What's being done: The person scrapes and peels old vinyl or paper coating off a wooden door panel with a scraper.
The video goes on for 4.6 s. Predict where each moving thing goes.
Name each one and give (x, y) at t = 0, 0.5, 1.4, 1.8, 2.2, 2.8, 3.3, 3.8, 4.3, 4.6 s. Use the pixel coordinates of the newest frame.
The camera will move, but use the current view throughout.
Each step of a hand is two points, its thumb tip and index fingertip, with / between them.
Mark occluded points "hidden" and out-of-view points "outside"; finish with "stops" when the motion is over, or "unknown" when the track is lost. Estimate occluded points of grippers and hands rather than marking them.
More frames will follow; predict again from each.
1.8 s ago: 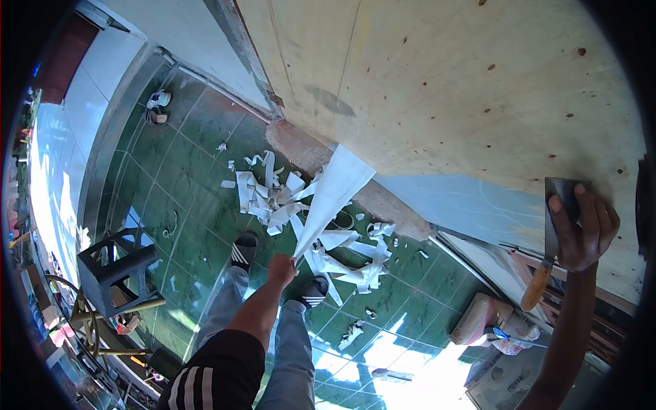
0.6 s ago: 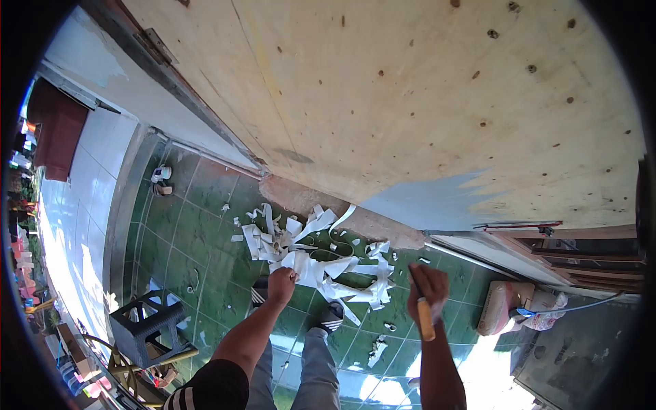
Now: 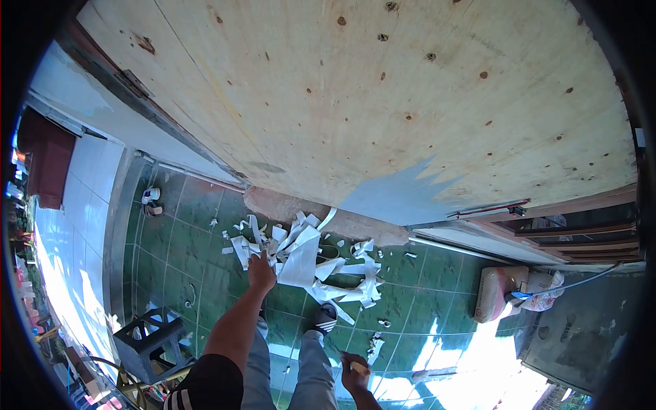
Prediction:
wooden-handled metal scraper: (354, 365) (363, 370) (341, 374) (335, 369) (339, 370) (379, 364) (524, 263) (517, 225) (502, 214) (498, 212)
left hand: (271, 262)/(264, 257) (267, 276)/(267, 272) (268, 273)/(264, 276) (271, 269)/(271, 269) (267, 262)/(259, 268) (275, 268)/(265, 250) (266, 279)/(257, 245) (264, 260)/(254, 255) (271, 273)/(262, 249) (266, 267)/(260, 251)
right hand: (343, 359)/(343, 355) (352, 365)/(352, 361) (329, 370)/(332, 366) (327, 366)/(324, 362) (327, 367)/(330, 364) (364, 362)/(366, 359) (511, 240)/(516, 236) (497, 208)/(501, 203) (488, 201)/(490, 192) (482, 198)/(480, 192)

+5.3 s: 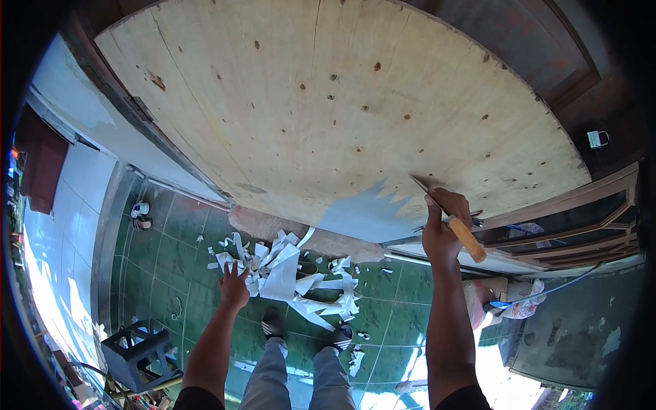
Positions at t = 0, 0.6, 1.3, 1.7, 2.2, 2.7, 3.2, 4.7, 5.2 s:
wooden-handled metal scraper: (449, 216) (420, 210) (423, 209) (419, 208) (484, 215) (457, 225) (456, 224) (461, 223) (431, 214)
narrow white vinyl strip: hidden hidden hidden hidden hidden hidden (367, 196) (312, 347) (277, 314)
left hand: (242, 282)/(244, 272) (244, 290)/(233, 268) (289, 258)/(284, 245) (356, 208)/(354, 203) (386, 181)/(386, 189) (365, 210)/(368, 213) (376, 197)/(365, 194) (298, 362)/(294, 365) (277, 326)/(276, 324)
right hand: (427, 197)/(427, 194) (409, 197)/(406, 193) (411, 202)/(406, 189) (410, 197)/(408, 190) (461, 184)/(463, 177) (456, 188)/(454, 171) (454, 184)/(453, 170) (455, 188)/(453, 165) (415, 201)/(413, 197)

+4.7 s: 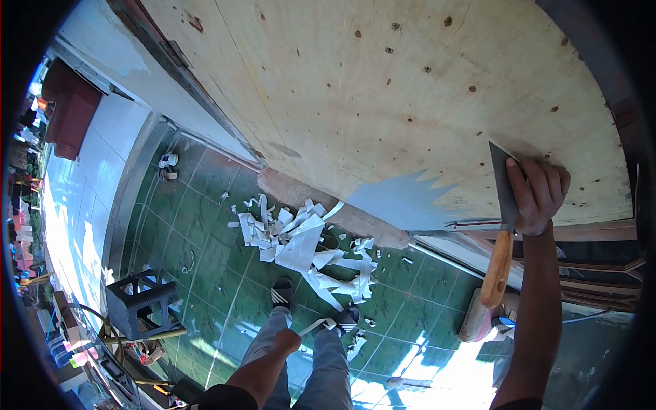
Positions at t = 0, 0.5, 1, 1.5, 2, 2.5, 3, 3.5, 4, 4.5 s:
wooden-handled metal scraper: (506, 224) (473, 209) (451, 203) (457, 208) (458, 212) (448, 205) (447, 203) (445, 208) (443, 205) (441, 204)
narrow white vinyl strip: (317, 324) (289, 284) (267, 274) (266, 268) hidden hidden hidden hidden hidden hidden
left hand: (298, 337)/(294, 339) (286, 296)/(286, 294) (252, 264)/(258, 257) (255, 259)/(254, 258) (256, 257)/(249, 233) (329, 221)/(326, 205) (405, 178)/(405, 178) (410, 175)/(414, 178) (404, 178)/(405, 180) (405, 177)/(405, 178)
right hand: (507, 185)/(509, 158) (459, 191)/(458, 186) (447, 194)/(444, 185) (446, 194)/(445, 184) (448, 204)/(448, 187) (444, 199)/(442, 185) (440, 199)/(446, 185) (439, 202)/(447, 186) (439, 202)/(443, 186) (440, 203)/(440, 187)

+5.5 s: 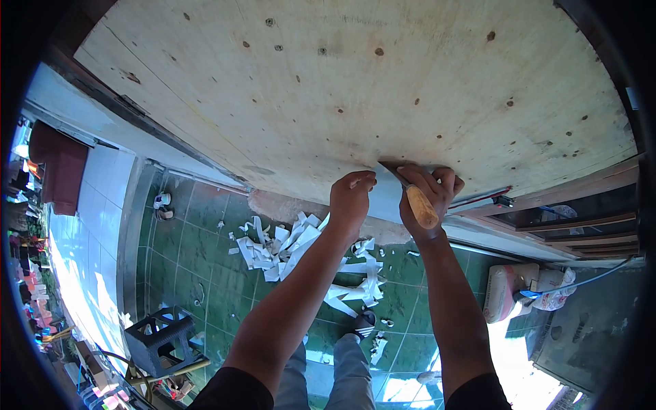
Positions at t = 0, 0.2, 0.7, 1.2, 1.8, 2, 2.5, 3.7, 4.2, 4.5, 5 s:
wooden-handled metal scraper: (409, 187) (413, 187) (407, 188) (410, 191) (422, 199) (457, 206) (514, 200) (493, 176) (485, 191) (444, 196) (444, 195)
narrow white vinyl strip: hidden hidden hidden hidden hidden hidden hidden (342, 233) (305, 337) (295, 318) hidden
left hand: (370, 179)/(373, 176) (366, 179)/(370, 176) (352, 180)/(357, 178) (353, 188)/(356, 186) (377, 173)/(378, 172) (385, 172)/(383, 175) (381, 179)/(381, 180) (336, 271)/(336, 275) (299, 344)/(295, 348) (286, 305)/(281, 310) (258, 285)/(259, 278)
right hand: (404, 186)/(402, 169) (401, 185)/(402, 168) (403, 186)/(399, 170) (401, 186)/(401, 171) (413, 196)/(410, 190) (447, 196)/(446, 187) (504, 177)/(502, 150) (478, 175)/(479, 151) (469, 185)/(468, 168) (432, 194)/(430, 175) (430, 189)/(427, 172)

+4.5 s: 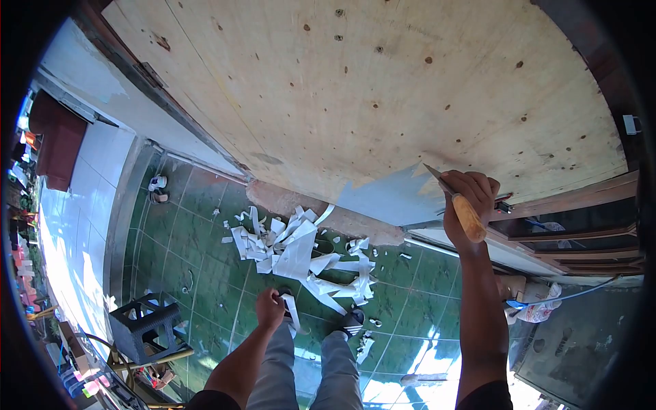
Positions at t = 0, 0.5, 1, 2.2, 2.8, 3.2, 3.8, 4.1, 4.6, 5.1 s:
wooden-handled metal scraper: (455, 195) (453, 195) (452, 194) (433, 194) (437, 196) (439, 271) (372, 344) (372, 345) (363, 355) (445, 285)
thin white vinyl strip: hidden hidden hidden hidden hidden hidden (407, 174) (398, 183) (367, 207) (274, 283)
left hand: (282, 296)/(277, 301) (254, 274)/(256, 267) (254, 282)/(255, 273) (359, 219)/(360, 208) (375, 200)/(374, 192) (416, 171)/(409, 174) (407, 180)/(407, 185) (394, 198)/(394, 200) (353, 238)/(353, 239) (270, 282)/(267, 282)
right hand: (444, 193)/(445, 175) (441, 189)/(440, 173) (438, 188)/(439, 171) (427, 192)/(432, 174) (431, 190)/(432, 172) (424, 261)/(427, 257) (359, 347)/(365, 348) (360, 349)/(364, 351) (350, 360)/(355, 363) (434, 269)/(437, 266)

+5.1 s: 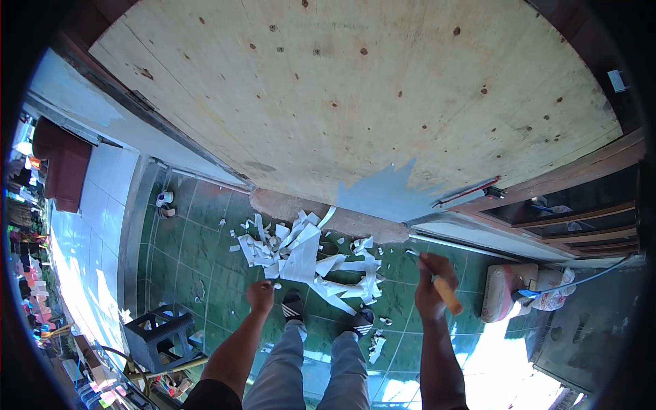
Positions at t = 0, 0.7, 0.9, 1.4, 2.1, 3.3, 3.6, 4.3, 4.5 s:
wooden-handled metal scraper: (435, 278) (451, 191) (456, 190) (454, 192) (421, 190) (392, 327) (384, 333) (376, 348) (373, 350)
thin white vinyl strip: (277, 286) (250, 273) (243, 269) (245, 267) hidden hidden hidden hidden hidden
short white vinyl strip: hidden hidden hidden hidden (408, 168) (404, 171) (404, 171) (398, 185) (389, 201)
left hand: (273, 285)/(270, 285) (240, 274)/(242, 276) (240, 276)/(241, 276) (247, 267)/(249, 263) (262, 257)/(259, 243) (398, 209)/(395, 213) (404, 201)/(396, 203) (397, 195)/(399, 202) (386, 222)/(386, 227)
right hand: (423, 261)/(424, 259) (439, 172)/(436, 167) (442, 172)/(440, 168) (440, 178)/(438, 170) (425, 187)/(423, 178) (380, 328)/(383, 328) (373, 336)/(377, 337) (365, 351)/(369, 352) (361, 354)/(367, 354)

